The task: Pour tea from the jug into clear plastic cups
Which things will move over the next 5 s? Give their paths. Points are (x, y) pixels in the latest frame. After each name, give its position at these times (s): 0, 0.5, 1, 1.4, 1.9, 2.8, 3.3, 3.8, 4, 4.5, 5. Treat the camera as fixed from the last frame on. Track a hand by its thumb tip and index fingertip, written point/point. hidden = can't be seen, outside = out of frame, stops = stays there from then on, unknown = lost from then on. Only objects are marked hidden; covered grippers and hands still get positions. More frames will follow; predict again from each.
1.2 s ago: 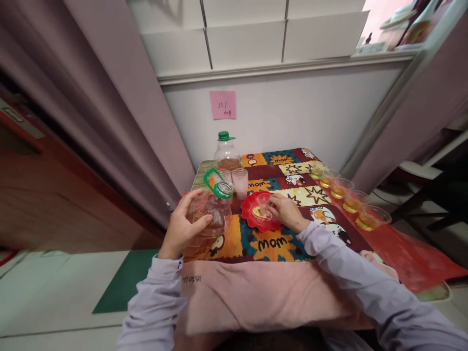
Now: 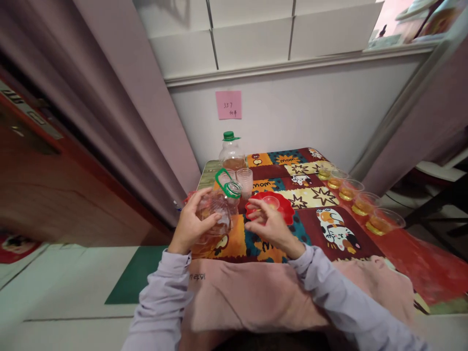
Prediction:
open tea jug with pink label and green handle: (216, 212) (225, 212) (222, 218) (217, 221) (216, 220) (213, 224) (214, 223) (215, 223) stops
left hand: (220, 213)/(213, 190) (237, 215)/(227, 188) unknown
right hand: (243, 223)/(247, 201) (233, 235)/(237, 197) (237, 230)/(239, 197) (239, 227)/(242, 197) (243, 220)/(245, 197) (241, 221)/(239, 205) (243, 219)/(241, 203) (245, 217)/(241, 202) stops

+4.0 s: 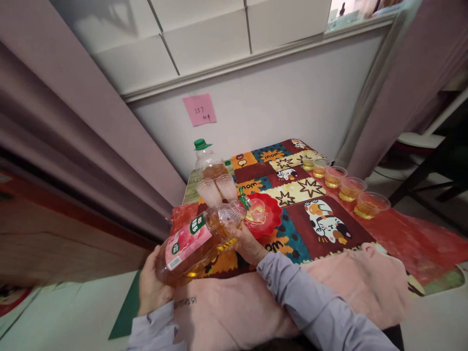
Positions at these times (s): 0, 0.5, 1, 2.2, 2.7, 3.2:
left hand: (165, 247)/(172, 237) (167, 245)/(175, 231) (167, 244)/(177, 230) (167, 240)/(175, 228) stops

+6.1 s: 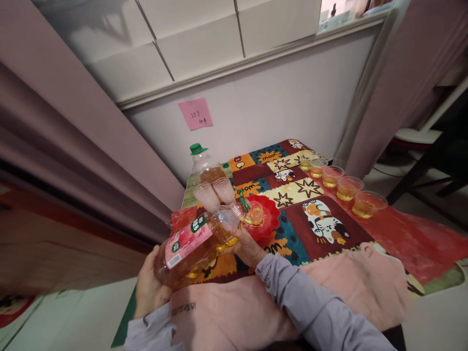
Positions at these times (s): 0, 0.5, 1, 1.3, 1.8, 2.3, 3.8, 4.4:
open tea jug with pink label and green handle: (199, 243) (199, 242) (199, 242) (199, 242) (205, 236) (204, 237) (200, 232) (185, 241)
right hand: (229, 229)/(224, 212) (229, 229)/(225, 213) (229, 229)/(225, 212) (229, 229)/(225, 212) (226, 232)/(231, 207) (216, 247)/(224, 215) (213, 222)/(218, 189) (253, 220)/(258, 201)

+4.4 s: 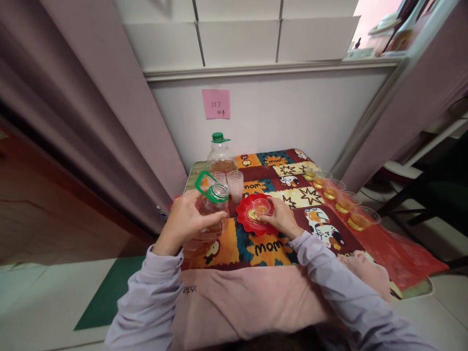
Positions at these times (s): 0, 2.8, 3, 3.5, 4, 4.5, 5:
open tea jug with pink label and green handle: (205, 220) (200, 219) (198, 224) (197, 223) (194, 223) (195, 223) (198, 220)
clear plastic cup: (262, 209) (385, 240) stops
clear plastic cup: hidden hidden hidden (225, 183) (216, 180) (226, 168) (260, 210)
left hand: (226, 210)/(212, 204) (214, 207)/(201, 194) (214, 208)/(202, 195) (213, 213)/(204, 198) (211, 213)/(203, 198) (211, 213)/(203, 198) (213, 212)/(201, 202)
right hand: (257, 216)/(264, 199) (370, 224)/(397, 214) (330, 210)/(331, 203) (224, 185)/(220, 182) (218, 186)/(217, 188) (228, 168)/(230, 171) (261, 211)/(262, 216)

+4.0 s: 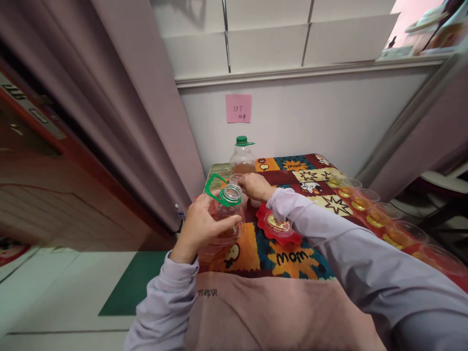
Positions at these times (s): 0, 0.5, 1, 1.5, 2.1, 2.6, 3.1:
open tea jug with pink label and green handle: (221, 223) (223, 223) (225, 220) (229, 220) (235, 220) (243, 217) (233, 224)
clear plastic cup: (238, 181) (252, 170) (282, 215) stops
left hand: (238, 215)/(229, 199) (238, 214)/(230, 199) (241, 213)/(227, 202) (246, 212)/(233, 200) (251, 213)/(241, 200) (263, 213)/(254, 201) unknown
right hand: (240, 187)/(239, 190) (254, 169)/(255, 173) (283, 216)/(283, 221) (283, 218)/(285, 200) (259, 235)/(269, 202) (244, 252)/(251, 197) (245, 245)/(252, 205)

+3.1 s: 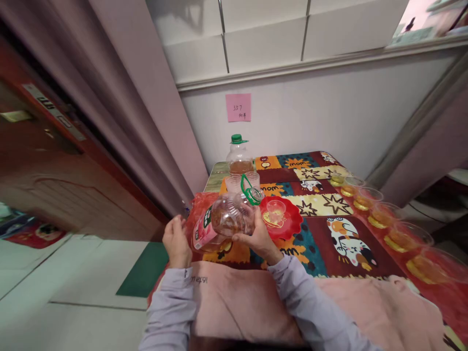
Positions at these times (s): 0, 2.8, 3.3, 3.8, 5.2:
right hand: (231, 238)/(244, 202) (242, 222)/(253, 200) (243, 220)/(252, 201) stops

